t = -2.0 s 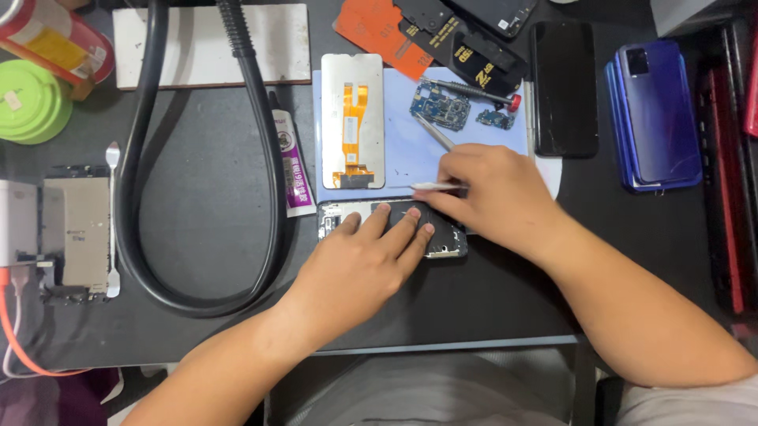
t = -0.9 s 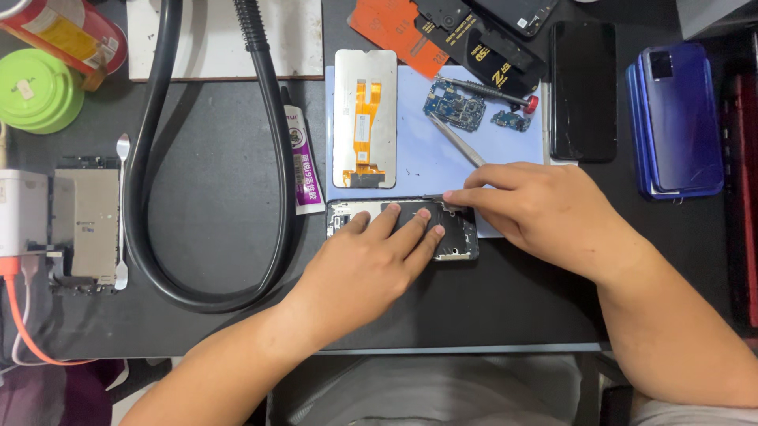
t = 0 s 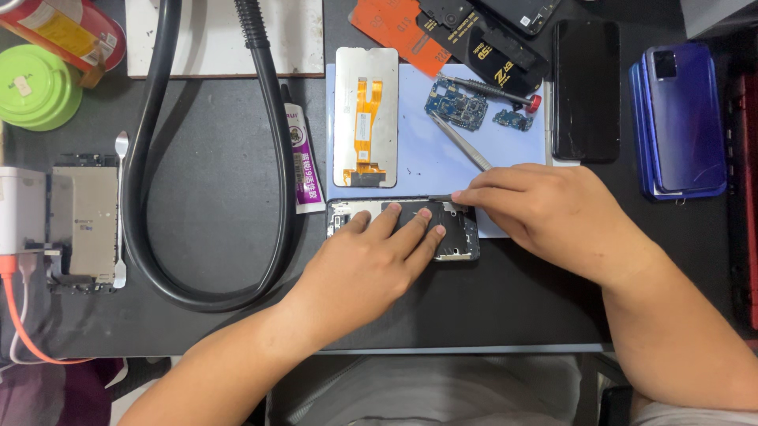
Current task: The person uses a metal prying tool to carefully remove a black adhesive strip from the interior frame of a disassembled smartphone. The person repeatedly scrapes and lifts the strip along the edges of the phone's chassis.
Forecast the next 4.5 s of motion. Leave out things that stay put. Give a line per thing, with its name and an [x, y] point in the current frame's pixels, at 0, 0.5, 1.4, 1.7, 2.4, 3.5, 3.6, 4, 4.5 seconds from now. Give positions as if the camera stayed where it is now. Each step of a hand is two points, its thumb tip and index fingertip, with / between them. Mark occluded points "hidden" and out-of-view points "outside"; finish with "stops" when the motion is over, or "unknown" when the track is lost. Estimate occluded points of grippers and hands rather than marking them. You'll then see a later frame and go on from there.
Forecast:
thin metal prying tool: [443, 196] [432, 197] [426, 198] [416, 199] [415, 201] [431, 200] [421, 200] [427, 198] [422, 208]
right hand: [486, 208]/[460, 195] [478, 213]/[451, 198] [472, 215]/[443, 202] [455, 214]/[438, 203] [459, 218]/[435, 203] [464, 210]/[445, 198] [457, 211]/[440, 200] [451, 207]/[440, 192] [428, 212]/[407, 186]

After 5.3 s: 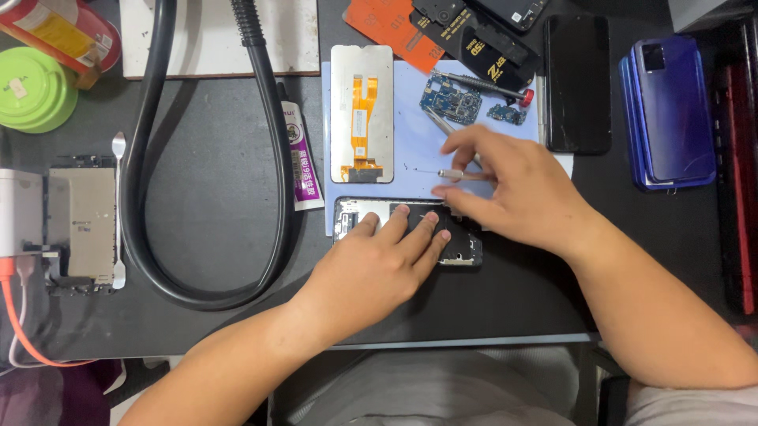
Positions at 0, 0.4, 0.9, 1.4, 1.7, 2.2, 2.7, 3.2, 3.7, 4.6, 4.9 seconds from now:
thin metal prying tool: [462, 175] [450, 181] [453, 183] [454, 180] [451, 182] [446, 182] [443, 184] [514, 158] [542, 140] [470, 187] [467, 195]
left hand: [409, 266]/[439, 230] [410, 266]/[440, 230] [410, 265]/[441, 229] [410, 265]/[439, 228] [408, 266]/[439, 228] [409, 266]/[438, 229] [409, 264]/[439, 228] [407, 264]/[440, 228] [405, 265]/[441, 229] [418, 274]/[443, 228] [421, 257]/[421, 224]
right hand: [443, 194]/[453, 152] [436, 201]/[444, 179] [442, 201]/[454, 185] [442, 198]/[459, 184] [440, 200]/[457, 185] [431, 199]/[459, 187] [428, 200]/[447, 184] [491, 186]/[481, 201] [527, 151]/[540, 183] [466, 265]/[449, 171] [467, 262]/[460, 160]

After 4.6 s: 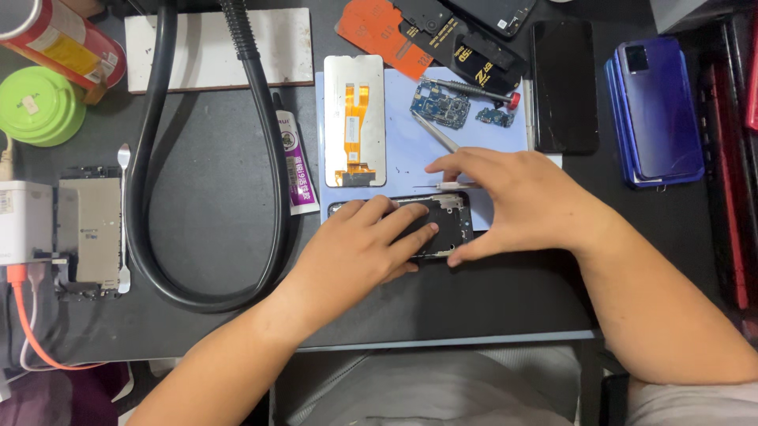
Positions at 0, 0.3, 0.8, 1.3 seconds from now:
left hand: [408, 273]/[430, 226] [409, 255]/[407, 222] [402, 208]/[408, 195] [395, 195]/[385, 189]
right hand: [454, 262]/[433, 171] [456, 260]/[444, 160] [454, 261]/[452, 161] [453, 262]/[454, 168]

